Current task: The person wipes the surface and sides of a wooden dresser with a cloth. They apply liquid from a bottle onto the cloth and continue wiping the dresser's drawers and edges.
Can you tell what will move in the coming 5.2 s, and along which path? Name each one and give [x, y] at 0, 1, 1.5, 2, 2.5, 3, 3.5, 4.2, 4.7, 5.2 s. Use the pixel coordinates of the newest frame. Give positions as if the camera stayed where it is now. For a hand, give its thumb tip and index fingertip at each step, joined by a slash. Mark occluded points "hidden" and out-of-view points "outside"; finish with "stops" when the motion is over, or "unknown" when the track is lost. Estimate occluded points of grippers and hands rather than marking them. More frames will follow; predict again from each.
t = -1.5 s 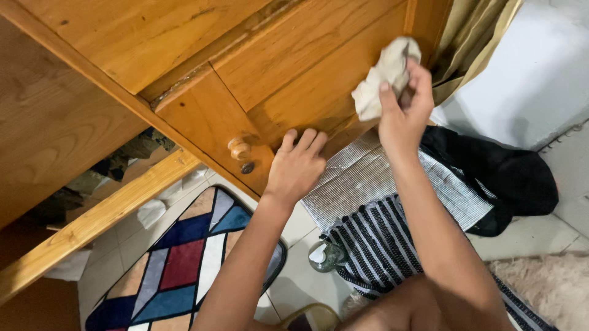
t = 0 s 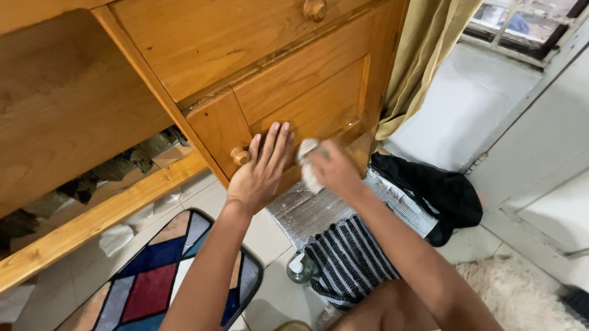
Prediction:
off-white cleaning cloth: [310, 164] [309, 179] [290, 169] outside [197, 6] outside outside outside outside outside
left hand: [277, 166]/[288, 133] [274, 191]/[281, 169] [238, 186]/[244, 144] [245, 211]/[255, 177] [249, 212]/[263, 174] [263, 217]/[266, 173] [257, 225]/[258, 176] outside outside outside
right hand: [316, 168]/[309, 161] [313, 183]/[310, 168] [292, 164]/[296, 153] outside outside outside outside outside outside outside

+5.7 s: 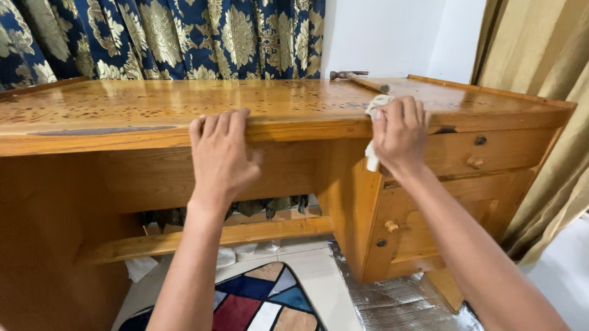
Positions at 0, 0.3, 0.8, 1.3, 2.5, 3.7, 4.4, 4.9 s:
off-white cleaning cloth: [377, 120] [293, 101] [301, 114] [139, 125] [145, 124] [125, 124] outside outside
left hand: [250, 150]/[243, 111] [304, 138]/[302, 100] [329, 139]/[322, 109] [163, 131]/[147, 117] [159, 135]/[139, 113] [142, 132]/[123, 116] [29, 123]/[15, 110] outside
right hand: [381, 110]/[384, 112] [294, 109]/[309, 90] [346, 119]/[347, 118] [355, 127]/[353, 128] [352, 125]/[353, 127] [354, 115]/[356, 117] [368, 128]/[367, 132] [364, 125]/[365, 126]

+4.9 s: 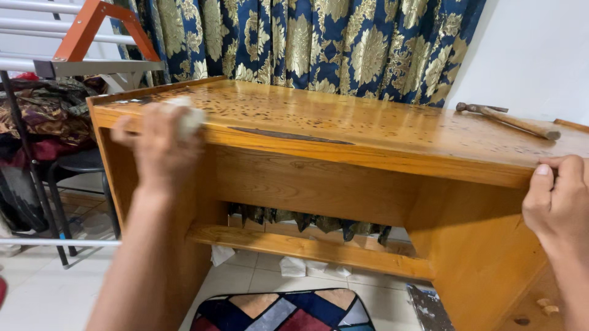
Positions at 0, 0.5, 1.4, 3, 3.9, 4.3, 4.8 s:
off-white cleaning cloth: [182, 118] [186, 120] [385, 149] [471, 154] outside outside outside
left hand: [191, 123]/[182, 109] [196, 122]/[194, 109] [402, 157]/[397, 143] [468, 162]/[463, 151] unknown
right hand: [549, 174]/[546, 175] [538, 180]/[536, 183] [542, 176]/[539, 173] outside outside outside outside

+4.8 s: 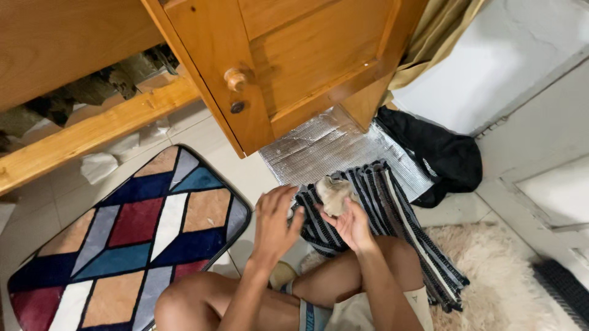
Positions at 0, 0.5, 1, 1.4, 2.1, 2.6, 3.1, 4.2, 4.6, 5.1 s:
off-white cleaning cloth: [335, 194] [308, 197] [302, 196] [303, 195] [308, 191] [312, 193] [318, 193] [328, 188] [299, 193] [220, 205]
left hand: [302, 210]/[298, 187] [279, 205]/[278, 194] [287, 201]/[288, 191] [286, 200]/[287, 192] [287, 202]/[291, 195] [290, 200]/[294, 194] [280, 191]/[274, 180] [250, 169]/[231, 150] [258, 205]/[262, 184] [214, 219]/[224, 217]
right hand: [345, 199]/[331, 190] [316, 193]/[308, 192] [315, 193]/[301, 188] [319, 193]/[306, 186] [313, 199]/[308, 185] [317, 197]/[311, 186] [326, 195]/[319, 190] [346, 187]/[333, 179] [315, 195]/[304, 180] [240, 205]/[230, 196]

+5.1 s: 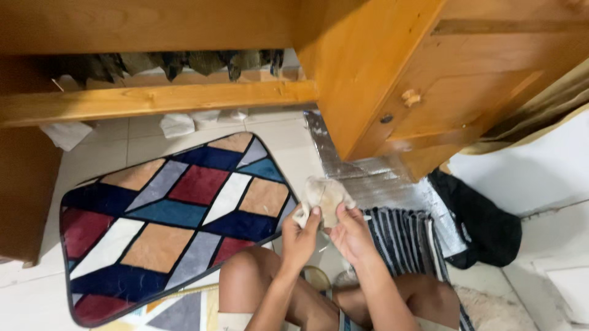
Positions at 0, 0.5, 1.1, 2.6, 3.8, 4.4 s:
off-white cleaning cloth: [323, 200] [285, 155] [373, 28] [320, 133] [362, 38] [326, 139]
left hand: [318, 210]/[323, 211] [289, 164]/[285, 151] [410, 39]/[392, 14] [333, 139]/[323, 127] [393, 54]/[380, 28] [335, 147]/[333, 131]
right hand: [343, 205]/[330, 196] [343, 232]/[328, 231] [341, 256]/[332, 256] [330, 257]/[324, 258] [327, 262]/[322, 263] [333, 257]/[325, 257]

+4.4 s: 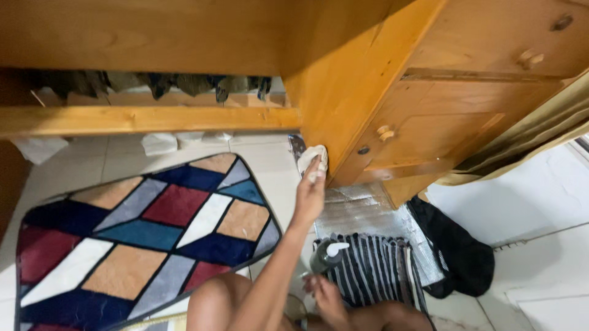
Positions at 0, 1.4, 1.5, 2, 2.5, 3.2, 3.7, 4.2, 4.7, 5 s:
off-white cleaning cloth: [313, 161] [339, 253] [339, 255] [361, 173] [360, 36] [329, 131] [349, 74] [350, 54] [337, 97] [349, 117]
left hand: [321, 170]/[320, 154] [328, 240]/[321, 227] [329, 242]/[322, 227] [323, 200]/[320, 175] [336, 200]/[330, 166] [329, 200]/[328, 173] [331, 198]/[325, 166] [332, 203]/[323, 172] [330, 207]/[324, 176] [330, 211]/[325, 180]
right hand: [313, 280]/[305, 280] [345, 262]/[332, 249] [345, 261]/[333, 250] [349, 187]/[347, 168] [365, 36]/[360, 15] [330, 144]/[318, 122] [341, 97]/[343, 68] [351, 63]/[346, 51] [336, 118]/[327, 88] [357, 129]/[337, 110]

